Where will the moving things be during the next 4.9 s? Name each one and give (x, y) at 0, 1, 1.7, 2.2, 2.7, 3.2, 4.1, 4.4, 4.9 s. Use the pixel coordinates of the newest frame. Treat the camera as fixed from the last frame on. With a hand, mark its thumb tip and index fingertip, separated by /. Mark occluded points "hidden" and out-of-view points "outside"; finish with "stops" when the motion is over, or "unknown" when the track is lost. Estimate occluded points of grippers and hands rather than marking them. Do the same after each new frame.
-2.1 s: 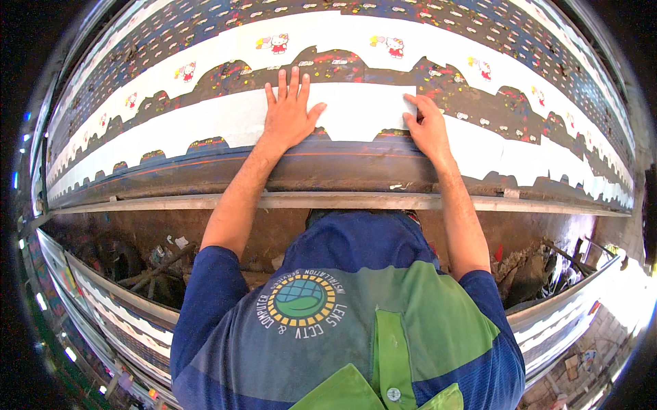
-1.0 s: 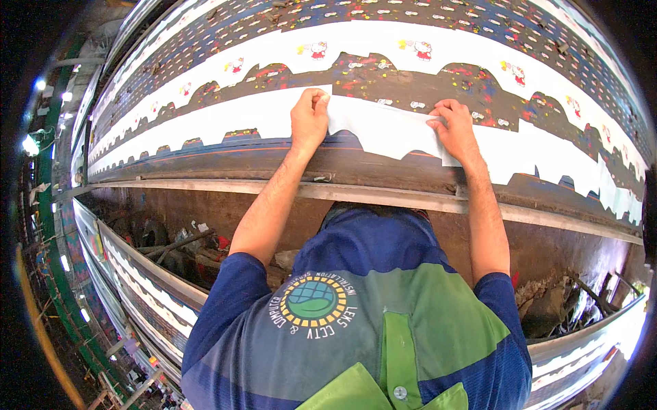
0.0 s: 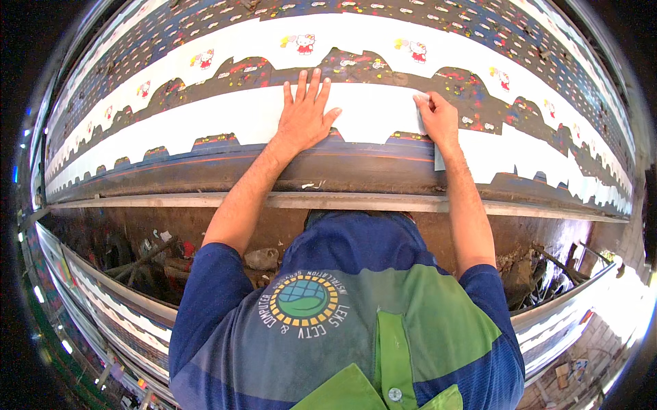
pale blue notched fabric piece: (479, 156) (491, 161) (472, 138) (461, 124) (467, 126) (447, 121) stops
pale blue notched fabric piece: (531, 154) (531, 154) (531, 154) (531, 154) (531, 154) (508, 149) (528, 144) (515, 145) (513, 139)
left hand: (337, 110)/(325, 79) (431, 141)/(435, 132) (400, 100)/(397, 93) (400, 94)/(392, 85) (414, 115)/(420, 95) (496, 147)/(487, 114) (498, 116)/(489, 106) (475, 111)/(464, 106) (488, 128)/(487, 108)
right hand: (416, 97)/(423, 102) (487, 143)/(487, 125) (488, 129)/(489, 125) (484, 113)/(490, 117) (483, 113)/(488, 119) (524, 137)/(524, 127) (542, 141)/(539, 137) (531, 136)/(529, 134) (530, 132)/(530, 135)

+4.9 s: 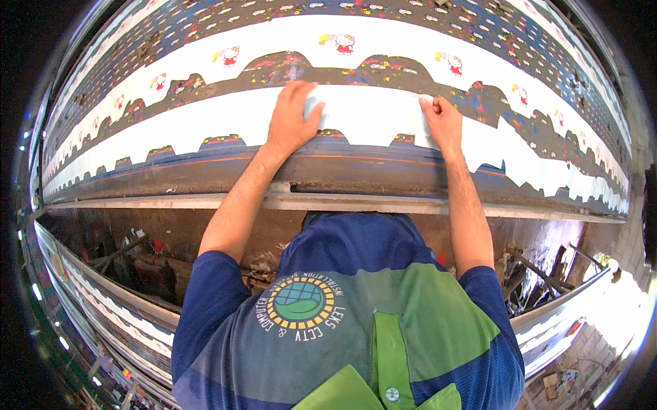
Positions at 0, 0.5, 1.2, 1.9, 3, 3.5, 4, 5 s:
pale blue notched fabric piece: (478, 142) (478, 142) (481, 153) (500, 149) (460, 127) (454, 126) stops
pale blue notched fabric piece: (521, 159) (521, 159) (521, 159) (521, 159) (521, 159) (521, 159) (515, 162) (518, 144)
left hand: (322, 107)/(314, 84) (365, 128)/(357, 91) (430, 119)/(428, 103) (443, 109)/(435, 103) (428, 123)/(422, 95) (495, 162)/(488, 121) (507, 141)/(500, 131) (475, 118)/(464, 116)
right hand: (421, 101)/(429, 106) (421, 102)/(428, 106) (473, 130)/(475, 128) (507, 140)/(508, 135) (488, 124)/(493, 114) (508, 135)/(511, 122) (523, 162)/(527, 158) (529, 134)/(530, 131)

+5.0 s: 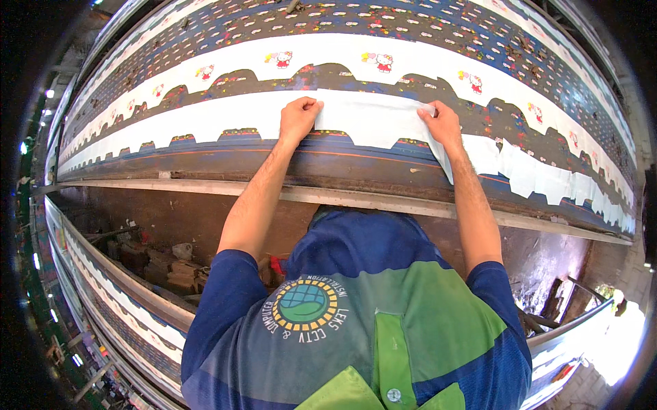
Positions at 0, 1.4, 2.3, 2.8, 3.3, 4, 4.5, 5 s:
pale blue notched fabric piece: (476, 156) (471, 157) (485, 145) (466, 138) stops
pale blue notched fabric piece: hidden (535, 178) (535, 178) (535, 178) (535, 178) (512, 171) (522, 170) (526, 156)
left hand: (321, 104)/(316, 106) (446, 164)/(429, 132) (408, 117)/(405, 120) (398, 120)/(395, 120) (420, 125)/(415, 106) (498, 166)/(490, 138) (497, 137)/(496, 133) (508, 131)/(502, 125)
right hand: (418, 111)/(426, 110) (470, 149)/(474, 143) (506, 149)/(504, 138) (487, 143)/(487, 127) (488, 143)/(488, 127) (518, 156)/(519, 142) (529, 167)/(531, 156) (535, 152)/(533, 150)

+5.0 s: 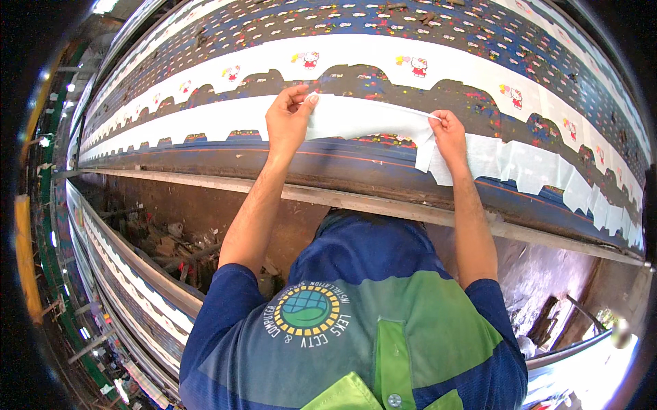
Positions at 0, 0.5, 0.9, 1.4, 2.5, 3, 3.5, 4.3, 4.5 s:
pale blue notched fabric piece: (368, 119) (368, 123) (371, 122) (354, 119) stops
pale blue notched fabric piece: (475, 159) (475, 159) (475, 159) (475, 159) (464, 160) (459, 141) stops
left hand: (313, 97)/(309, 92) (320, 101)/(314, 97) (334, 115)/(329, 94) (414, 153)/(402, 114) (427, 143)/(424, 138) (404, 116)/(398, 110) (407, 114)/(400, 104) (508, 174)/(493, 135) (511, 169)/(496, 142)
right hand: (429, 118)/(428, 116) (427, 115)/(432, 117) (427, 114)/(435, 120) (433, 111)/(434, 118) (491, 155)/(491, 153) (495, 139)/(494, 135) (495, 138)/(493, 135) (529, 140)/(529, 130) (542, 153)/(543, 142)

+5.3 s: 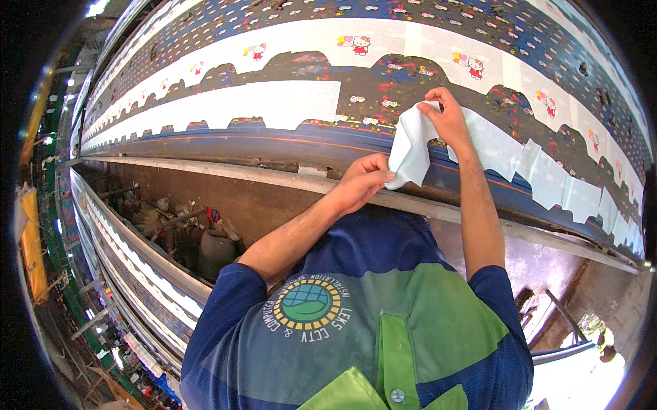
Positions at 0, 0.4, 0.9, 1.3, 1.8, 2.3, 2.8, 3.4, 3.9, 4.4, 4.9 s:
pale blue notched fabric piece: (411, 146) (377, 133) (369, 109) stops
pale blue notched fabric piece: (491, 146) (491, 146) (491, 146) (491, 146) (491, 146) (458, 140) (497, 193) (468, 142) (467, 130) (480, 137) (480, 137)
left hand: (388, 174)/(384, 174) (334, 141)/(334, 143) (330, 99)/(333, 93) (332, 104)/(335, 89) (410, 139)/(396, 94) (431, 123)/(416, 90) (488, 182)/(484, 170) (419, 106)/(406, 104) (418, 103)/(408, 101) (446, 115)/(427, 81) (519, 141)/(515, 129)
right hand: (422, 103)/(427, 97) (438, 114)/(434, 113) (436, 110)/(433, 100) (432, 114)/(434, 96) (445, 109)/(446, 92) (459, 117)/(461, 115) (503, 182)/(501, 170) (509, 142)/(509, 137) (508, 130)/(512, 129) (542, 149)/(544, 146) (545, 174)/(547, 159)

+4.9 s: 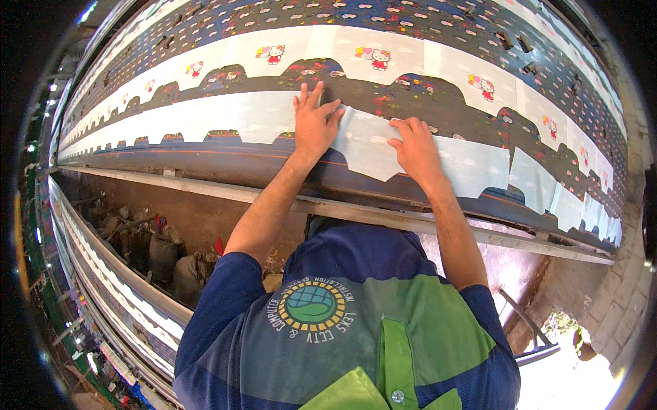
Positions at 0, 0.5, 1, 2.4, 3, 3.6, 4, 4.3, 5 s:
pale blue notched fabric piece: (370, 143) (363, 138) (364, 125) (369, 126) stops
pale blue notched fabric piece: (472, 167) (472, 167) (472, 167) (466, 175) (479, 193) (471, 187) (456, 143) stops
left hand: (343, 111)/(338, 100) (312, 106)/(306, 100) (310, 97)/(297, 84) (462, 172)/(466, 162) (482, 209)/(479, 202) (433, 170)/(427, 163) (415, 122)/(403, 119) (413, 122)/(402, 118) (446, 135)/(436, 101)
right hand: (392, 142)/(393, 123) (409, 130)/(410, 123) (418, 113)/(425, 110) (483, 158)/(482, 145) (514, 196)/(506, 193) (517, 188)/(517, 185) (504, 157)/(504, 145) (502, 155)/(502, 144) (542, 175)/(543, 168)

